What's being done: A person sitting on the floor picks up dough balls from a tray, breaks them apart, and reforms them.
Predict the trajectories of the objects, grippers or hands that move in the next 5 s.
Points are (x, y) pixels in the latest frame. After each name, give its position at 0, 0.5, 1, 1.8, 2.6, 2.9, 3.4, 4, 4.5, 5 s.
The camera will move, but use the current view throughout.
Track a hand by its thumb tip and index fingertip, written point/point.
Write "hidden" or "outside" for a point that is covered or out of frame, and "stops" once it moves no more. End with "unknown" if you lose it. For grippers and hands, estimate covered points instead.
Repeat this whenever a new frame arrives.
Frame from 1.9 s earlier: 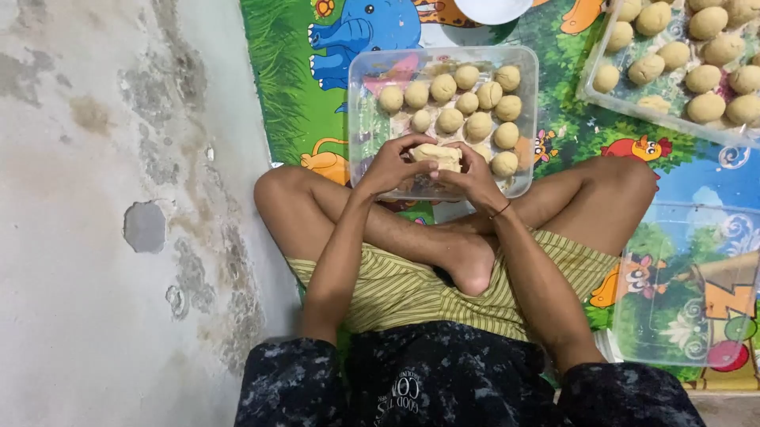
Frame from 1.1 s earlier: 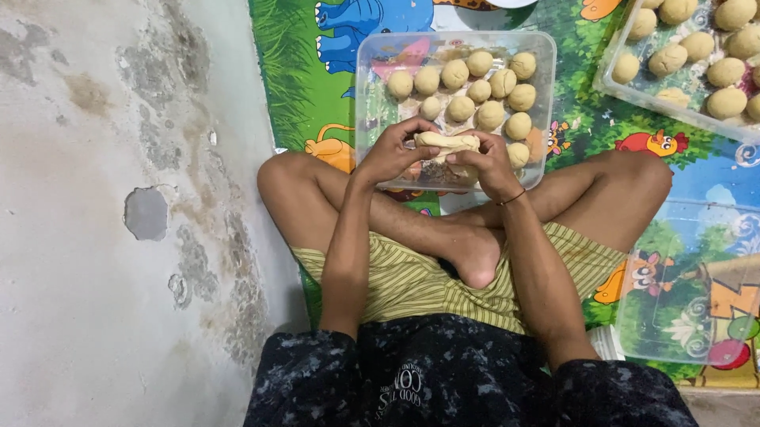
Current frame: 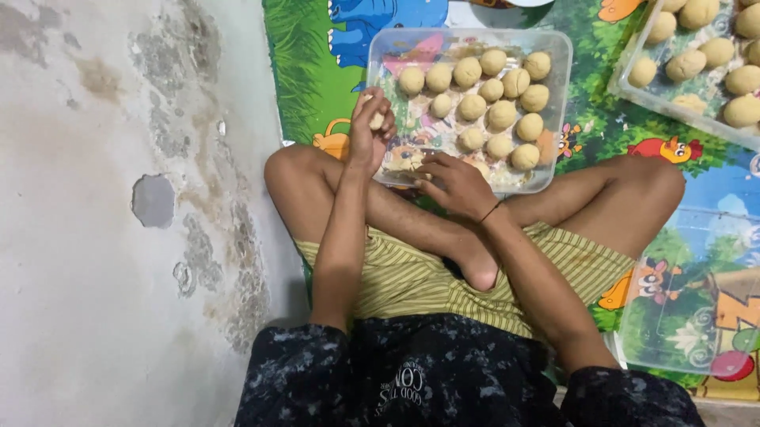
small pale dough ball: (376, 121) (394, 122) (410, 142) (428, 149) (415, 147) (410, 147) (426, 140) (408, 126) (442, 135) (475, 145)
left hand: (379, 93)/(379, 92) (421, 117)/(411, 118) (430, 145)/(429, 132) (436, 162)/(431, 146) (401, 161)/(403, 152) (434, 156)/(427, 132) (422, 107)/(438, 117) (436, 120)/(433, 117) (396, 95)/(393, 136) (471, 153)/(487, 125)
right hand: (418, 182)/(417, 172) (415, 173)/(414, 145) (426, 148)/(432, 132) (429, 150)/(430, 142) (449, 133)/(450, 125) (450, 130)/(461, 124) (433, 141)/(438, 132) (466, 132)/(462, 124) (454, 136)/(449, 129) (484, 111)/(455, 110)

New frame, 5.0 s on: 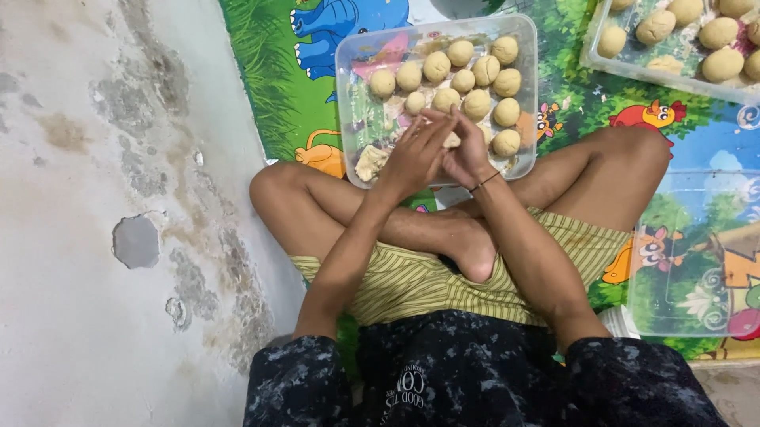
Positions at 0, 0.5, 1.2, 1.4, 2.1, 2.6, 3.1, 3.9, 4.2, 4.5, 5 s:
ragged lump of pale dough: (372, 163) (376, 162) (382, 161) (386, 162) (398, 165) hidden hidden hidden hidden hidden hidden
small pale dough ball: (450, 139) (443, 141) hidden hidden hidden hidden (436, 153) (438, 136) (452, 146) (458, 154) (426, 139)
left hand: (447, 147)/(458, 118) (387, 111)/(375, 85) (380, 169)/(390, 143) (374, 163)/(381, 158) (401, 178)/(408, 150) (383, 163)/(390, 152) (392, 166)/(396, 153) (406, 131)/(407, 116) stops
right hand: (454, 105)/(427, 107) (443, 115)/(435, 109) (417, 130)/(421, 149) (410, 150)/(401, 140) (396, 165)/(407, 169) (431, 139)/(426, 137) (430, 126)/(423, 138) (445, 114)/(433, 117) (448, 126)/(444, 120) (464, 109)/(460, 142) (440, 129)/(424, 117)

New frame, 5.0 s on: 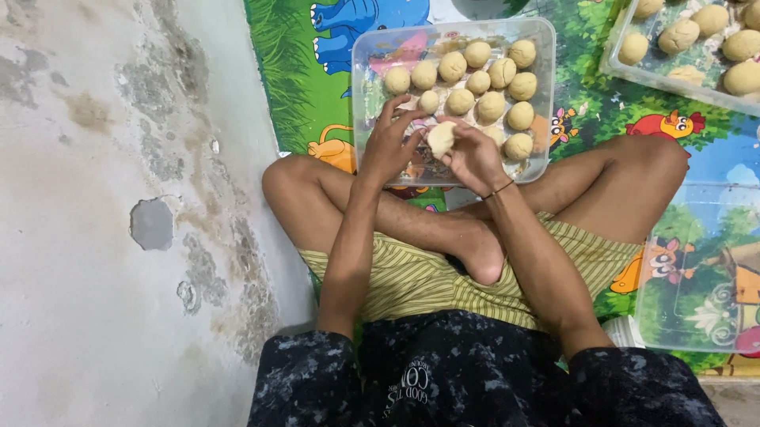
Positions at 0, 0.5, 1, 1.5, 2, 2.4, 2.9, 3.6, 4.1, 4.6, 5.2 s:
small pale dough ball: (441, 139) (452, 150) (468, 157) (457, 145) (464, 156) (459, 148) (457, 150) (455, 152) (447, 147) (455, 153) (448, 149)
left hand: (423, 130)/(425, 116) (422, 130)/(424, 115) (426, 132)/(430, 120) (418, 141)/(422, 130) stops
right hand: (456, 128)/(440, 116) (446, 138)/(442, 124) (468, 115)/(471, 147) (458, 119)/(448, 125) (460, 115)/(466, 146) (456, 118)/(445, 130) (474, 107)/(471, 146) (455, 121)/(445, 128) (456, 129)/(438, 127) (453, 122)/(444, 124) (449, 130)/(440, 129)

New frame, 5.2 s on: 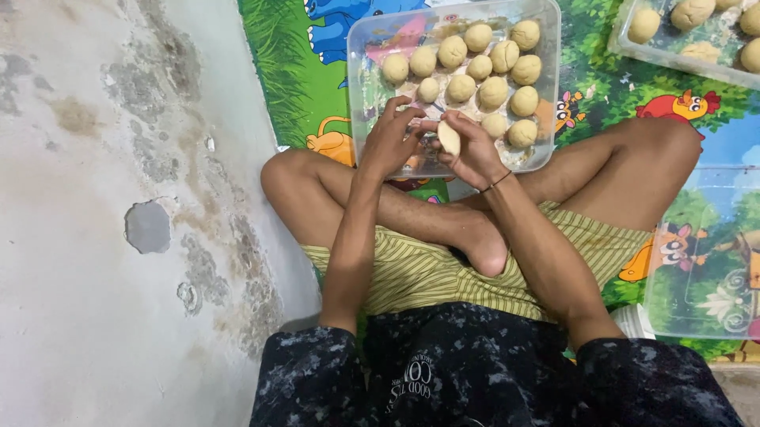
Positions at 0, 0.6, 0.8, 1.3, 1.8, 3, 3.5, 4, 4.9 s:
small pale dough ball: (449, 138) (469, 149) (457, 137) (460, 144) (447, 138) (385, 126) (461, 144) (447, 128) (455, 137)
left hand: (423, 129)/(424, 118) (422, 127)/(423, 118) (422, 128)/(423, 116) (422, 128)/(423, 115) (428, 111)/(430, 102) (371, 92)/(390, 118) (401, 98)/(414, 103) (421, 102)/(426, 100) (427, 106)/(444, 115)
right hand: (449, 119)/(440, 117) (460, 111)/(472, 141) (463, 105)/(452, 125) (462, 103)/(457, 133) (470, 102)/(442, 115) (449, 113)/(429, 111) (452, 109)/(459, 135) (472, 105)/(452, 97) (459, 100)/(444, 125)

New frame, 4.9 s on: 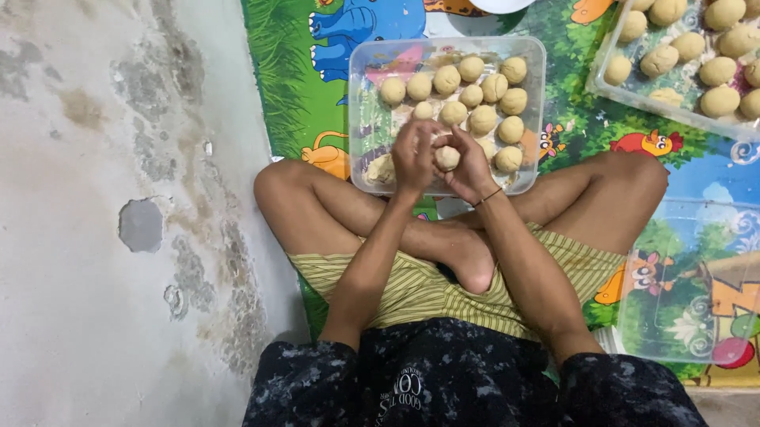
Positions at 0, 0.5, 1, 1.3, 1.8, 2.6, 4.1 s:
small pale dough ball: (446, 157) (432, 147) (450, 152) (461, 156) (416, 155) (446, 155) (442, 159)
left hand: (424, 124)/(438, 135) (420, 125)/(434, 130) (433, 131)/(440, 151) (448, 134)/(456, 141) (409, 126)/(415, 147) (417, 128)/(438, 130) (523, 416)/(545, 417)
right hand: (452, 123)/(437, 145) (460, 136)/(439, 124) (451, 123)/(424, 136) (460, 121)/(458, 148) (441, 149)/(432, 135) (456, 130)/(437, 137) (436, 135)/(434, 146)

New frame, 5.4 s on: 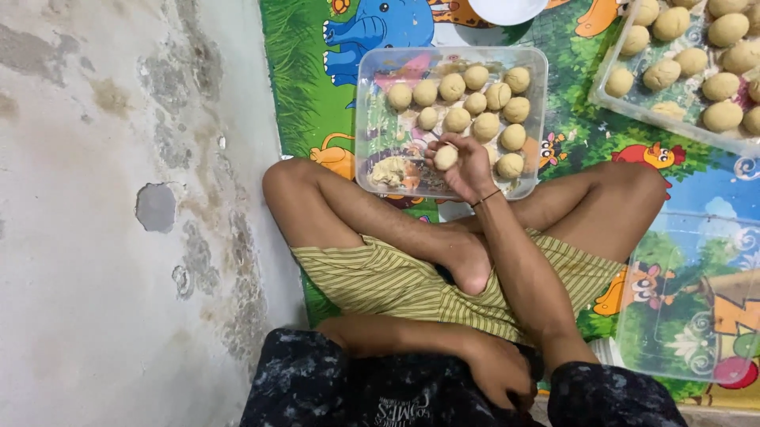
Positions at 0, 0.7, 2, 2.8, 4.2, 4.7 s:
small pale dough ball: (445, 157) (454, 148) (437, 146) (467, 152) (418, 142) (460, 155)
left hand: (512, 412)/(523, 415) (448, 124)/(450, 117) (417, 119)/(435, 125) (430, 119)/(438, 128) (405, 118)/(420, 130) (450, 129)/(456, 139)
right hand: (452, 139)/(442, 140) (470, 117)/(452, 128) (469, 127)/(453, 119) (470, 125)/(464, 146) (477, 124)/(454, 124) (459, 131)/(454, 150)

